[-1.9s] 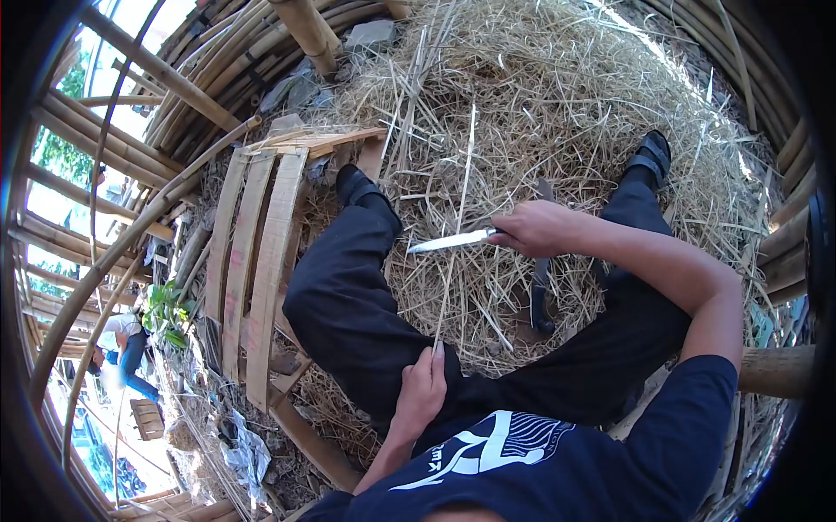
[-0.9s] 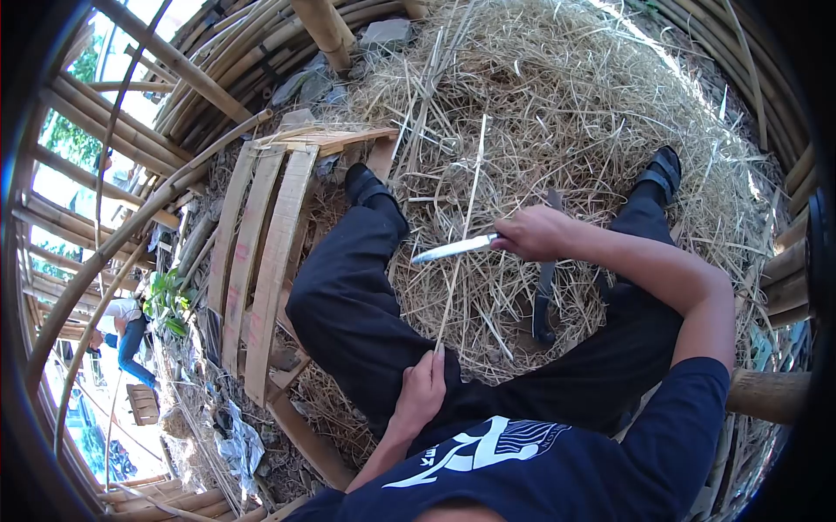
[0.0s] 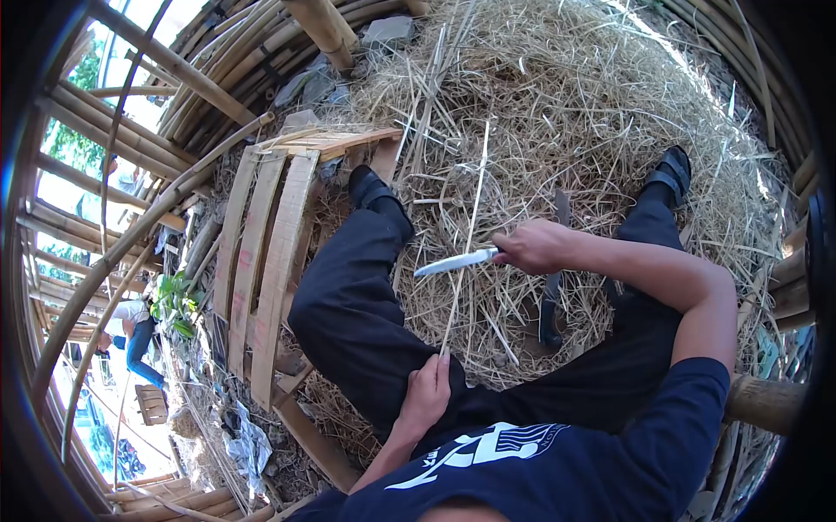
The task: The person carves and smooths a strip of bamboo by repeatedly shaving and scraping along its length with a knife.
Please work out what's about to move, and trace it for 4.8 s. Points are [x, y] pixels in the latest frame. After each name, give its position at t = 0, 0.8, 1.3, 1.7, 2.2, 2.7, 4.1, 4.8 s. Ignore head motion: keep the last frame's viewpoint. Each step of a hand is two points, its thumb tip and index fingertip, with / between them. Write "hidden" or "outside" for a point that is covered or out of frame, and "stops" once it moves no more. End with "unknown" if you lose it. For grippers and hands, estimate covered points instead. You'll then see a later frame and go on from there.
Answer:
thin bamboo strip: [460, 281] [464, 282] [468, 277] [468, 274] [465, 273] [461, 278] [439, 258] [450, 259]
small knife with shiny blade and black handle: [475, 257] [478, 255] [508, 193] [587, 98] [568, 165] [537, 114] [454, 206] [463, 241]
left hand: [447, 357]/[443, 371] [450, 355]/[446, 367] [452, 353]/[449, 366] [449, 359]/[446, 370] [447, 354]/[449, 374] [443, 349]/[454, 370] [445, 248]/[454, 244] [457, 252]/[469, 255]
right hand: [498, 261]/[512, 249] [498, 256]/[514, 246] [512, 199]/[533, 216] [598, 116]/[604, 116] [570, 171]/[586, 172] [541, 140]/[568, 152] [474, 229]/[494, 222] [486, 252]/[503, 249]

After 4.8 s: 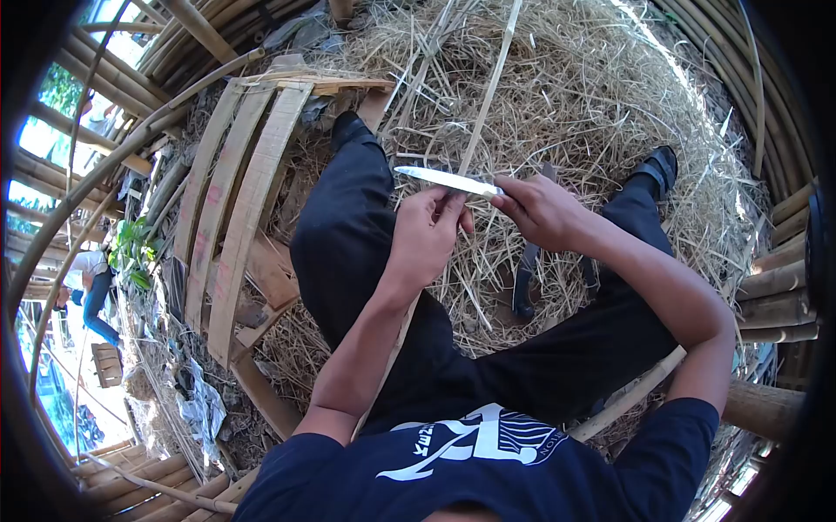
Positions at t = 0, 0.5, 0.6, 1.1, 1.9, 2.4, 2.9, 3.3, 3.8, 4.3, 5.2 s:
thin bamboo strip: [452, 202] [461, 210] [460, 211] [457, 217] [490, 221] [499, 213] [464, 208] [467, 199] [489, 211] [479, 209] [481, 203]
small knife with shiny blade and black handle: [468, 185] [479, 189] [479, 186] [506, 143] [611, 118] [544, 95] [491, 192] [484, 206] [548, 118] [585, 92] [518, 156]
left hand: [461, 195]/[472, 200] [472, 202]/[484, 205] [471, 200]/[483, 205] [470, 201]/[483, 198] [486, 234]/[500, 233] [492, 222]/[511, 231] [461, 212]/[474, 204] [460, 212]/[467, 219] [477, 229]/[493, 229] stops
right hand: [492, 199]/[506, 200] [501, 199]/[515, 196] [500, 193]/[519, 190] [521, 152]/[539, 158] [600, 109]/[602, 134] [529, 126]/[551, 154] [516, 210]/[535, 210] [505, 220]/[525, 219] [564, 142]/[575, 161] [595, 112]/[603, 130] [543, 161]/[562, 172]

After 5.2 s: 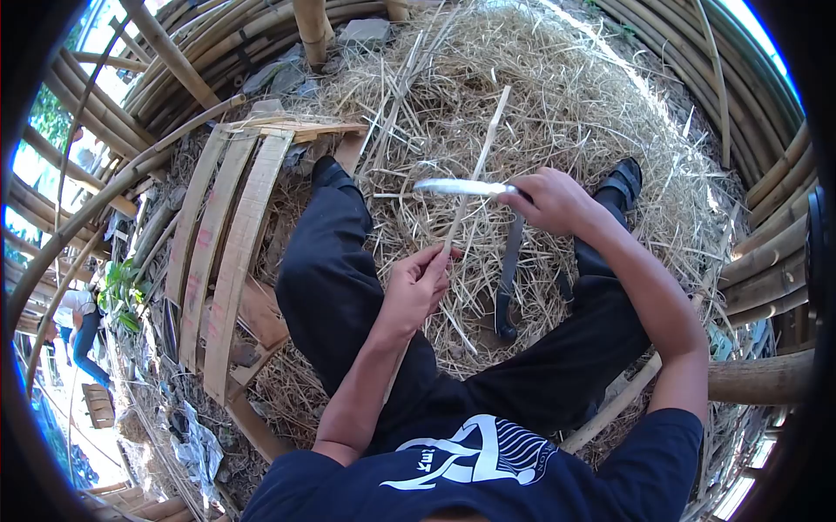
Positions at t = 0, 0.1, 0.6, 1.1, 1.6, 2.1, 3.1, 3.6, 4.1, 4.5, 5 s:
small knife with shiny blade and black handle: [483, 188] [501, 149] [497, 158] [483, 186] [480, 166] [464, 205] [499, 151] [493, 156] [499, 151] [492, 155] [492, 152]
left hand: [446, 255]/[461, 255] [443, 256]/[458, 257] [447, 260]/[450, 250] [441, 260]/[441, 239] [436, 259]/[435, 239] [445, 260]/[443, 240] [447, 257]/[445, 237] [435, 259]/[433, 239] [440, 262]/[440, 242] stops
right hand: [506, 189]/[525, 197] [518, 160]/[536, 179] [511, 170]/[535, 184] [499, 189]/[524, 196] [492, 180]/[514, 193] [485, 202]/[504, 204] [513, 160]/[535, 179] [509, 178]/[529, 180] [515, 167]/[540, 178] [510, 168]/[531, 202] [512, 164]/[537, 179]

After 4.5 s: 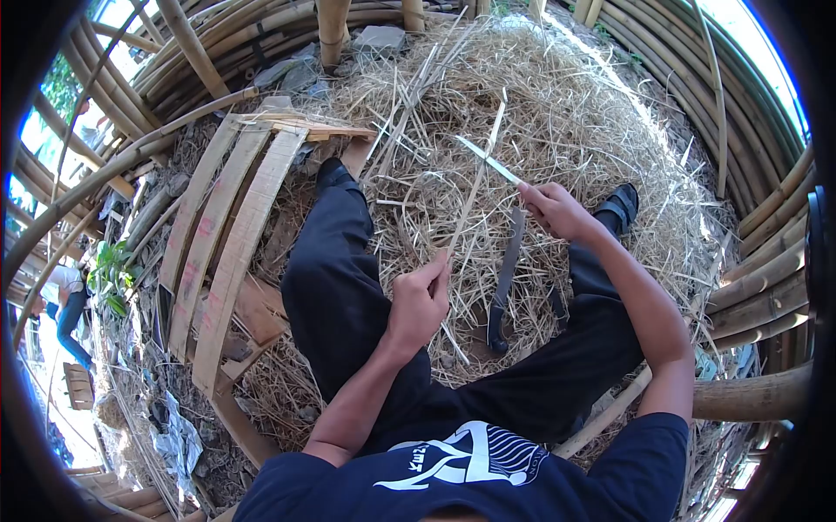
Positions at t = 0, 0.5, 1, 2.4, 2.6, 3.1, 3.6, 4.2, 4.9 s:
small knife with shiny blade and black handle: [503, 171] [502, 169] [511, 165] [504, 165] [462, 206] [458, 204] [581, 138] [519, 152] [522, 130]
left hand: [447, 268]/[445, 249] [451, 269]/[450, 249] [449, 269]/[448, 250] [446, 263]/[447, 244] [438, 265]/[438, 245] [439, 267]/[439, 246] [444, 267]/[442, 249] [454, 267]/[467, 262] [436, 329]/[439, 328]
right hand: [519, 185]/[535, 219] [521, 181]/[542, 197] [524, 176]/[549, 192] [507, 176]/[517, 186] [486, 220]/[496, 223] [482, 214]/[502, 216] [588, 158]/[592, 172] [495, 175]/[505, 199] [533, 156]/[530, 171]

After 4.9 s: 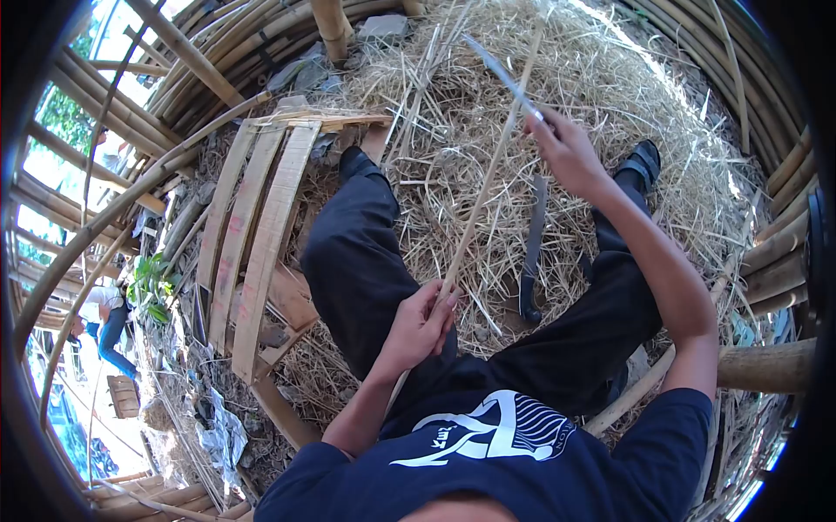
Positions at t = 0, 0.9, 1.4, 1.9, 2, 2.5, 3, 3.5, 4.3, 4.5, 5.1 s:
thin bamboo strip: [473, 219] [441, 201] [440, 208] [445, 197] [440, 197] [446, 211] [454, 222] [437, 191] [441, 203] stops
small knife with shiny blade and black handle: [516, 91] [454, 196] [577, 66] [451, 190] [453, 190] [493, 140] [503, 144] [443, 204] [456, 154] [462, 150] [474, 135]
left hand: [454, 295]/[459, 295] [439, 229]/[438, 218] [427, 273]/[432, 264] [438, 226]/[432, 218] [438, 227]/[433, 220] [434, 258]/[431, 253] [442, 277]/[443, 260] [428, 217]/[449, 221] [423, 241]/[447, 252] [438, 243]/[449, 253] [436, 238]/[434, 242]
right hand: [531, 114]/[533, 131] [477, 200]/[496, 196] [579, 85]/[584, 105] [475, 200]/[494, 204] [475, 200]/[498, 209] [521, 153]/[533, 164] [519, 156]/[537, 168] [473, 212]/[484, 216] [482, 167]/[501, 190] [485, 156]/[505, 181] [485, 144]/[515, 179]

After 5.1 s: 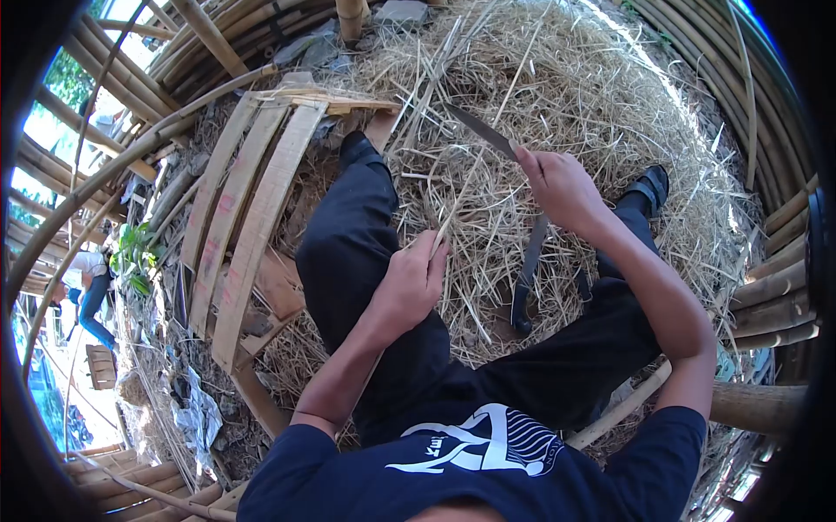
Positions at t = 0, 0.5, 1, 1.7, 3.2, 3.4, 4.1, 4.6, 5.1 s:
small knife with shiny blade and black handle: [498, 141] [470, 177] [477, 177] [499, 134] [463, 177] [481, 151] [480, 171] [473, 179] [474, 183]
left hand: [444, 246]/[442, 250] [442, 250]/[439, 249] [442, 248]/[440, 249] [443, 243]/[442, 241] [465, 252]/[458, 236] [461, 254]/[457, 243] [459, 255]/[462, 245] stops
right hand: [510, 153]/[533, 193] [498, 175]/[525, 200] [494, 190]/[518, 206] [506, 170]/[518, 196] [473, 183]/[487, 217] [494, 159]/[508, 199] [493, 171]/[516, 198] [488, 179]/[508, 222] [488, 185]/[510, 237]

